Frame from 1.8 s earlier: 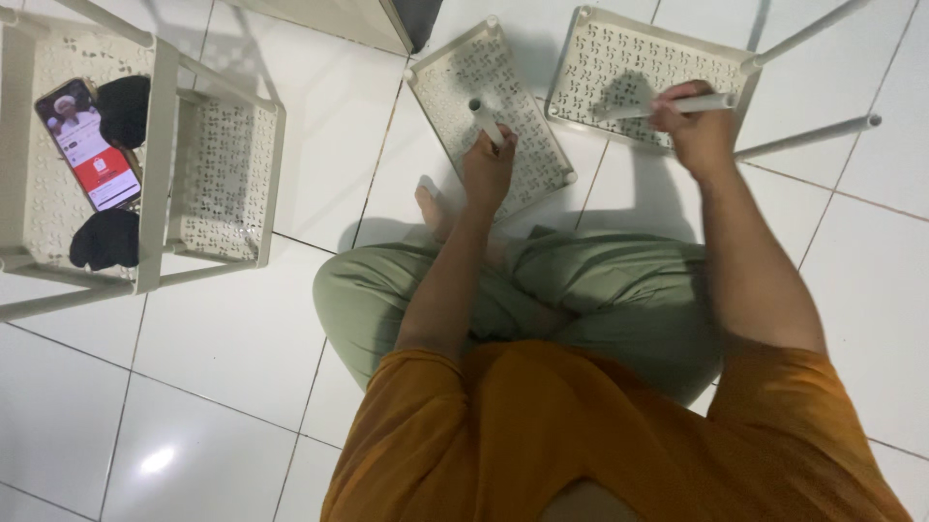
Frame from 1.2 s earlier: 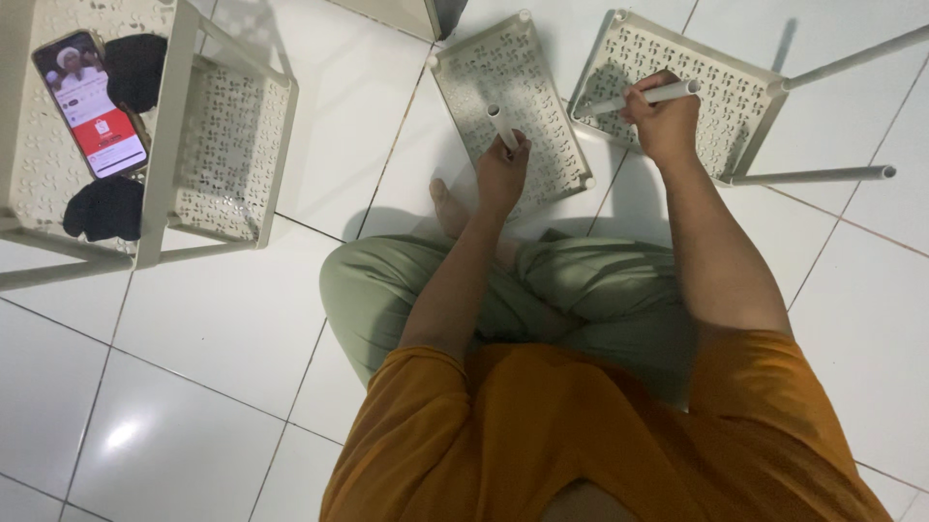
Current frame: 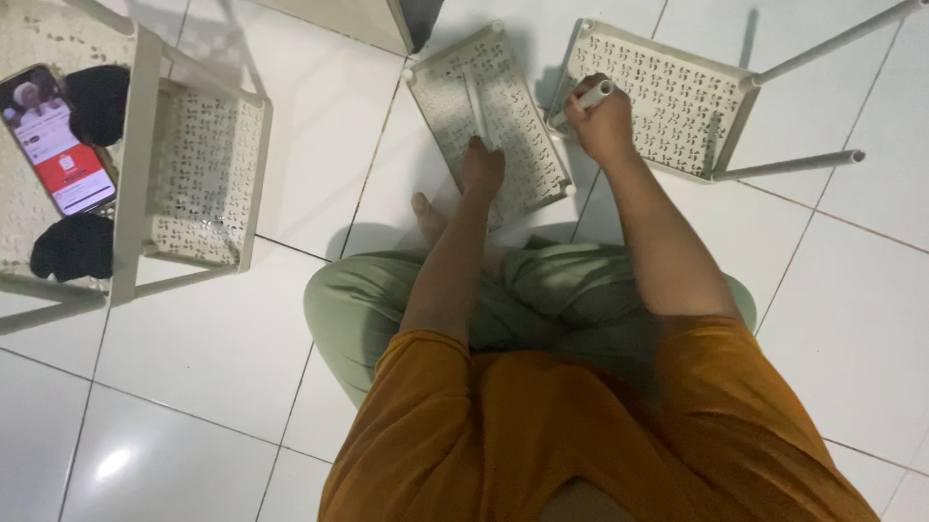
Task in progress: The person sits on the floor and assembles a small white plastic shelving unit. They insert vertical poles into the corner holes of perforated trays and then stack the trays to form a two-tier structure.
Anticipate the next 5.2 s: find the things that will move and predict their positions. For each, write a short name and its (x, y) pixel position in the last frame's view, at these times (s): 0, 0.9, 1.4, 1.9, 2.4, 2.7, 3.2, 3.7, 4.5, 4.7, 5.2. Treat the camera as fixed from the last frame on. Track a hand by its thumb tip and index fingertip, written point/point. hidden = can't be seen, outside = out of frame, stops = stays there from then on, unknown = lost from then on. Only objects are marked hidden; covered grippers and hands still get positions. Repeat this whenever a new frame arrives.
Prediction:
white perforated tray with two attached poles: (658, 100) (658, 100) (658, 100) (658, 100) (662, 101) (655, 111) (651, 123) (671, 111) stops
white plastic pole: (585, 101) (599, 102) (608, 104) (587, 89) (635, 153) (653, 191) (657, 212) (664, 215) (681, 222) stops
white plastic pole: (478, 113) (490, 130) (490, 130) (490, 130) (471, 124) (472, 129) (494, 104) (578, 107) (627, 113) (624, 115) (605, 118)
left hand: (500, 147)/(481, 138) (650, 61)/(623, 82) (637, 78)/(620, 96) (621, 60)/(606, 73) (491, 148)/(468, 123) (478, 161)/(458, 138) (508, 156)/(494, 141) (562, 115)/(561, 95) (579, 92)/(574, 72) (580, 91)/(575, 72) (605, 85)/(596, 75)
right hand: (570, 100)/(577, 99) (599, 75)/(573, 79) (632, 60)/(609, 71) (561, 87)/(574, 67) (619, 156)/(623, 151) (638, 191)/(642, 186) (648, 219)/(650, 206) (622, 138)/(660, 89) (612, 93)/(612, 99) (608, 94)/(608, 99) (587, 101)/(590, 111)

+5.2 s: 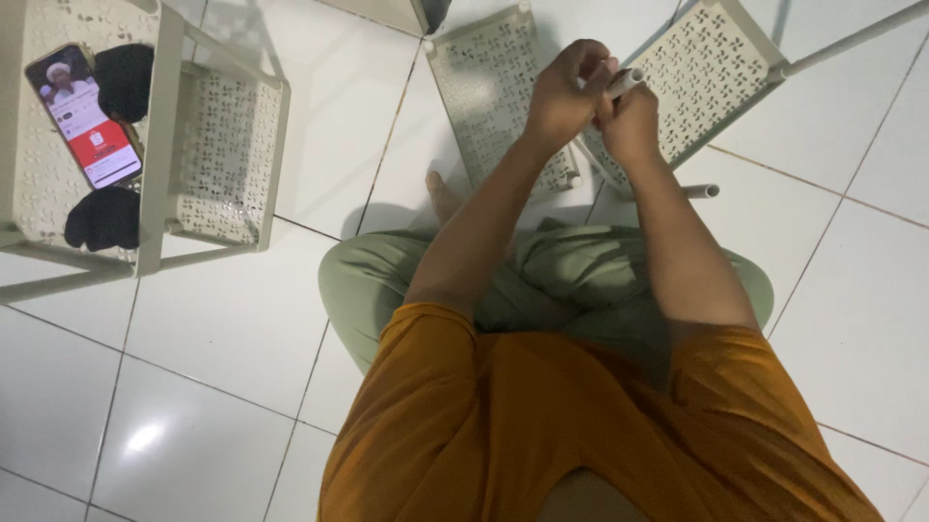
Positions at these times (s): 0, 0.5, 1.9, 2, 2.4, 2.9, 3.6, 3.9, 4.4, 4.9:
white perforated tray with two attached poles: (685, 87) (685, 87) (685, 87) (685, 87) (685, 87) (661, 98) (633, 112) (631, 112) (582, 117) (542, 130)
white perforated tray with corner caps: (496, 104) (496, 104) (503, 113) (502, 121) (496, 151) (691, 106) (829, 78) (828, 78) (818, 81) (705, 76)
white plastic pole: (685, 191) (685, 191) (685, 191) (685, 191) (685, 191) (667, 180) (650, 170) (645, 166) (601, 184) (608, 192)
white plastic pole: (610, 93) (611, 99) (595, 95) (595, 95) (595, 95) (592, 95) (589, 95) (575, 87) (492, 138) (490, 167)
left hand: (613, 66)/(606, 57) (648, 68)/(622, 103) (458, 133)/(449, 123) (453, 138)/(443, 128) (433, 168)/(417, 141) (537, 143)/(535, 112) (663, 194)/(673, 165) (664, 176)/(663, 153) (617, 189)/(608, 171) (596, 194)/(588, 167)
right hand: (598, 84)/(601, 95) (587, 97)/(592, 104) (588, 166)/(598, 147) (584, 164)/(597, 141) (569, 160)/(592, 124) (780, 114)/(825, 64) (879, 123)/(897, 85) (880, 124)/(895, 90) (879, 119)/(900, 77) (807, 79)/(821, 37)

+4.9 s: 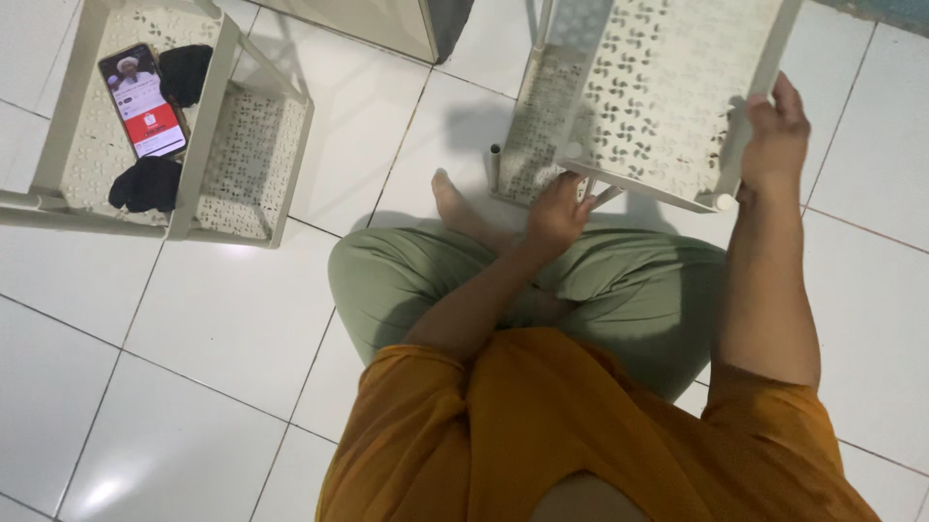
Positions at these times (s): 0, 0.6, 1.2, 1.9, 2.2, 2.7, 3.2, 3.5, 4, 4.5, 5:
white perforated tray with two attached poles: (544, 128) (521, 184) (521, 184) (521, 184) (521, 184) (529, 141) (519, 133) (521, 132) (517, 134) (531, 130) (545, 133)
white perforated tray with corner caps: (678, 75) (615, 68) (624, 84) (634, 84) (643, 84) (634, 95) (631, 93) (632, 93) (632, 92) (640, 80) (679, 56)
white plastic pole: (495, 170) (500, 175) (500, 175) (515, 171) (520, 169) (529, 167) (529, 169) (530, 171) (537, 176) (581, 194) (659, 182)
left hand: (589, 198)/(581, 173) (475, 166)/(469, 132) (508, 140)/(500, 118) (577, 80)/(573, 45) (529, 81)/(535, 55) (548, 168)/(538, 143) (548, 168)/(541, 149) (553, 169)/(544, 151) (557, 179)/(554, 157) (594, 194)/(592, 176) (676, 184)/(682, 167)
right hand: (758, 93)/(765, 64) (690, 78)/(689, 55) (695, 81)/(695, 52) (590, 191)/(591, 127) (579, 172)/(579, 136) (568, 179)/(567, 151) (570, 177)/(567, 149) (573, 179)/(568, 155) (582, 184)/(576, 159) (624, 191)/(606, 157) (600, 111)/(611, 47)

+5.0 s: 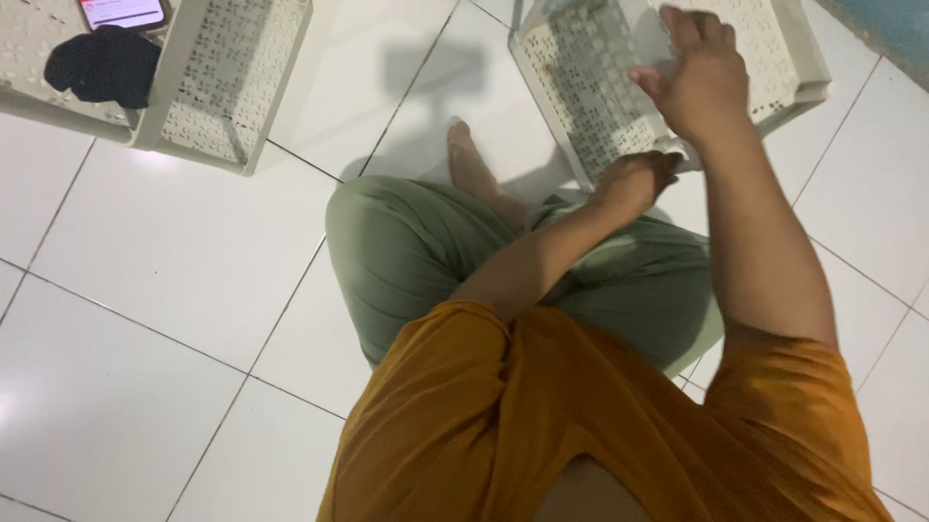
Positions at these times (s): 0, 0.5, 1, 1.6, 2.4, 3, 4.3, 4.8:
white perforated tray with two attached poles: (588, 90) (609, 112) (597, 121) (598, 123) (583, 112) (614, 79) (598, 95) (600, 109)
white perforated tray with corner caps: (733, 43) (723, 56) (719, 53) (716, 50) (741, 46) (728, 56) (722, 69) (714, 35)
white plastic pole: hidden hidden hidden hidden hidden hidden (563, 15) (544, 81)
white plastic pole: (660, 171) (706, 182) (727, 164) (730, 159) hidden hidden hidden hidden
left hand: (670, 177)/(677, 162) (555, 82)/(538, 44) (569, 84)/(565, 68) (560, 105)/(559, 82) (610, 174)/(616, 155) (591, 110)/(585, 93) (608, 188)/(622, 159) (557, 89)/(552, 68)
right hand: (635, 82)/(669, 14) (645, 106)/(651, 55) (621, 98)/(609, 60) (626, 105)/(611, 75) (619, 110)/(639, 57) (629, 134)/(630, 80) (752, 160)/(713, 141) (609, 98)/(609, 45)

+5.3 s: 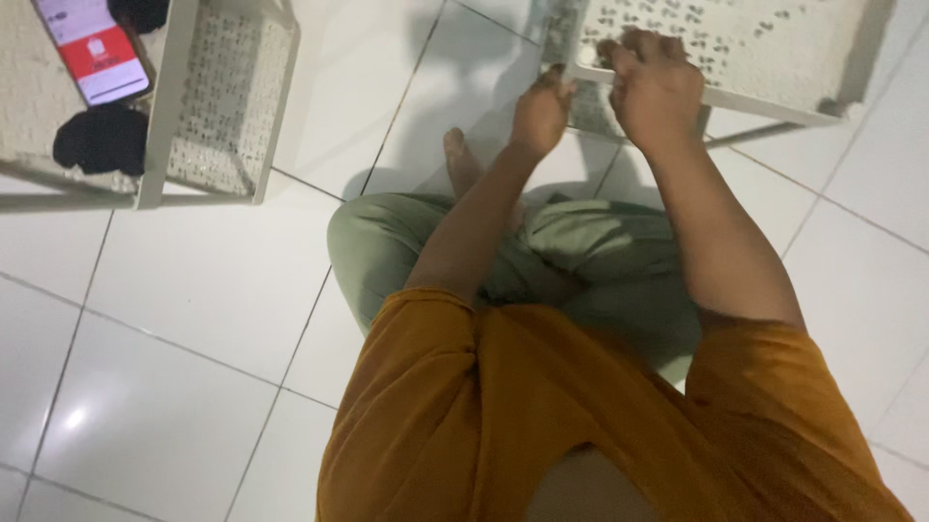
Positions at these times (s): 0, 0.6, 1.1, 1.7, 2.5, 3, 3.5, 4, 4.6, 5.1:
white perforated tray with two attached poles: (598, 110) (616, 130) (639, 138) (639, 138) (639, 138) (639, 138) (639, 138) (596, 121) (584, 109) (590, 135)
white perforated tray with corner caps: (726, 32) (715, 23) (715, 26) (702, 33) (702, 33) (702, 33) (702, 33) (672, 22) (672, 19) outside
white plastic pole: (557, 90) (546, 83) (532, 82) hidden hidden hidden hidden (496, 74) (495, 66) (496, 49)
left hand: (567, 90)/(558, 73) (554, 86)/(545, 66) (520, 75)/(526, 45) (603, 111)/(608, 58) (662, 38)/outside (653, 42)/outside outside outside (496, 58)/(484, 13) outside
right hand: (618, 85)/(602, 55) (656, 102)/(654, 57) (653, 89)/(640, 61) (681, 70)/(708, 10) (686, 21)/outside (651, 39)/outside (812, 16)/outside (795, 31)/(811, 9) (790, 107)/(798, 62) (839, 10)/(838, 3)

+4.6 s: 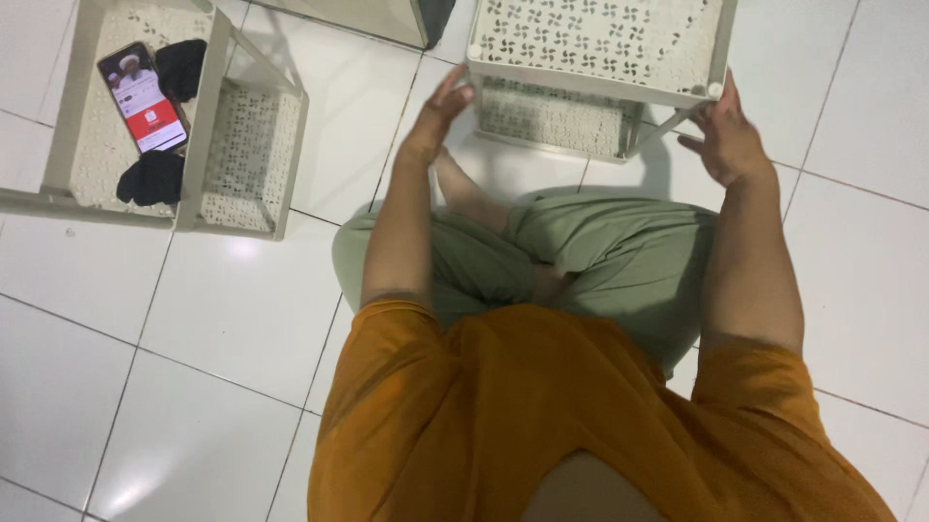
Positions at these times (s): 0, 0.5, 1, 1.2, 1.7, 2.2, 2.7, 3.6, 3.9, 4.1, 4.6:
white perforated tray with two attached poles: (555, 119) (558, 137) (562, 150) (564, 147) (558, 103) (563, 117) (569, 129) stops
white perforated tray with corner caps: (599, 29) outside outside outside outside (609, 20) stops
white plastic pole: (473, 99) (468, 84) (467, 72) (468, 72) (469, 92) (480, 106) hidden hidden hidden hidden hidden
left hand: (469, 90)/(459, 61) (485, 9)/(485, 6) outside outside (465, 5)/(494, 19) (472, 76)/(482, 72) outside (561, 88)/(560, 37) (570, 62)/(550, 31) (572, 78)/(548, 53) (517, 56)/(521, 33)
right hand: (717, 73)/(723, 38) outside outside outside outside (725, 67)/(740, 41) outside (587, 119)/(582, 55) (595, 85)/(595, 40) (604, 78)/(615, 12) (589, 71)/(606, 23)

